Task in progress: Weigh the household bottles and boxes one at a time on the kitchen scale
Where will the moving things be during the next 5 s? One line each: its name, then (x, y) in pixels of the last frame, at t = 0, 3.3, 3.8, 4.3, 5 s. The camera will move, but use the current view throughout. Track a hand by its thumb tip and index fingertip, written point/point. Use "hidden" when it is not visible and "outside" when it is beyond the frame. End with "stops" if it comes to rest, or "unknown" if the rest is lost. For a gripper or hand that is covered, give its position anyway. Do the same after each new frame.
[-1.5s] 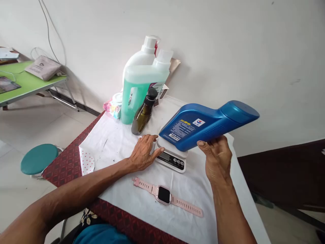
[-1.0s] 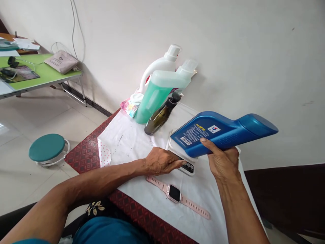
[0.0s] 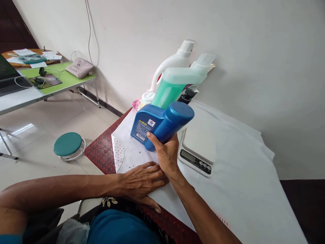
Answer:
blue plastic bottle: (158, 125) (161, 120) stops
small white and blue box: hidden hidden (202, 85) (201, 93) (214, 87)
right hand: (149, 132)/(160, 125) (178, 86)/(183, 84) (191, 89)/(191, 81) (193, 105)/(200, 94) (206, 96)/(216, 87)

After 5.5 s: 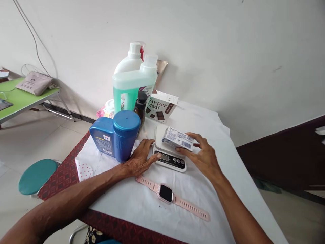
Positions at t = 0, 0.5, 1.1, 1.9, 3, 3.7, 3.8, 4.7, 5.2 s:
small white and blue box: (178, 140) (176, 141) (176, 141) (176, 141) (188, 104) stops
white Super Meal box: (161, 107) (161, 107) (161, 107) (161, 107) (161, 107) (161, 106) (162, 107) (182, 130) (182, 129)
right hand: (176, 147)/(184, 135) (211, 144)/(206, 144) (204, 146)/(199, 148) (191, 149)/(199, 134) (187, 107)/(190, 104) (162, 107)/(169, 95) (162, 107)/(169, 98) (189, 135)/(198, 120) (207, 149)/(200, 156)

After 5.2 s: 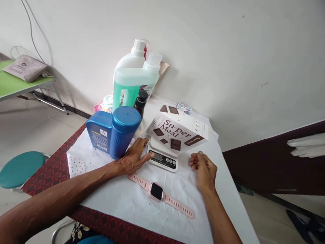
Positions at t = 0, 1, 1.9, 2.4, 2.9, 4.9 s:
white Super Meal box: (177, 131) (177, 131) (200, 118) (213, 111) (208, 105) (208, 105)
large jug of green liquid: (133, 85) (133, 85) (133, 85) (133, 85) (133, 85) (204, 91)
right hand: (197, 151)/(191, 157) (210, 153)/(204, 136) unknown

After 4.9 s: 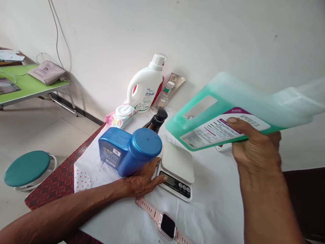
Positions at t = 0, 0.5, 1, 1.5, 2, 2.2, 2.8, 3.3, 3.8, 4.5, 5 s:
large jug of green liquid: (234, 115) (236, 145) (234, 146) (234, 146) (234, 146) (234, 146) (234, 145) (251, 150) (273, 161) (233, 122) (221, 120)
right hand: (224, 119)/(248, 120) (229, 151)/(252, 146) (299, 172)/(271, 152) (221, 181)/(206, 182) (220, 180)/(206, 183) (225, 183)/(210, 180) (214, 161)/(219, 154) (230, 156)/(241, 153) (246, 164)/(268, 165) (220, 127)/(236, 128) (207, 125)/(233, 127)

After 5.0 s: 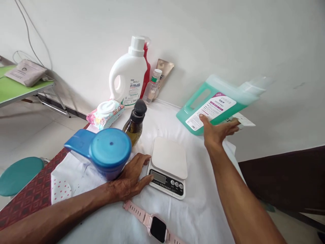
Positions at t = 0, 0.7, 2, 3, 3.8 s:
dark olive pump bottle: (134, 126) (126, 120) (185, 161) (196, 164) (196, 164)
right hand: (197, 114)/(226, 113) (113, 118)/(120, 121) (192, 136)/(195, 131) (210, 169)/(196, 169) (197, 181)/(204, 151)

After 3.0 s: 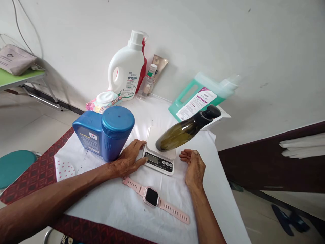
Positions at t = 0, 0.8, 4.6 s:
blue plastic bottle: (105, 133) (105, 133) (117, 120)
right hand: (195, 150)/(184, 152) (185, 152)/(191, 132) (106, 119)/(117, 115)

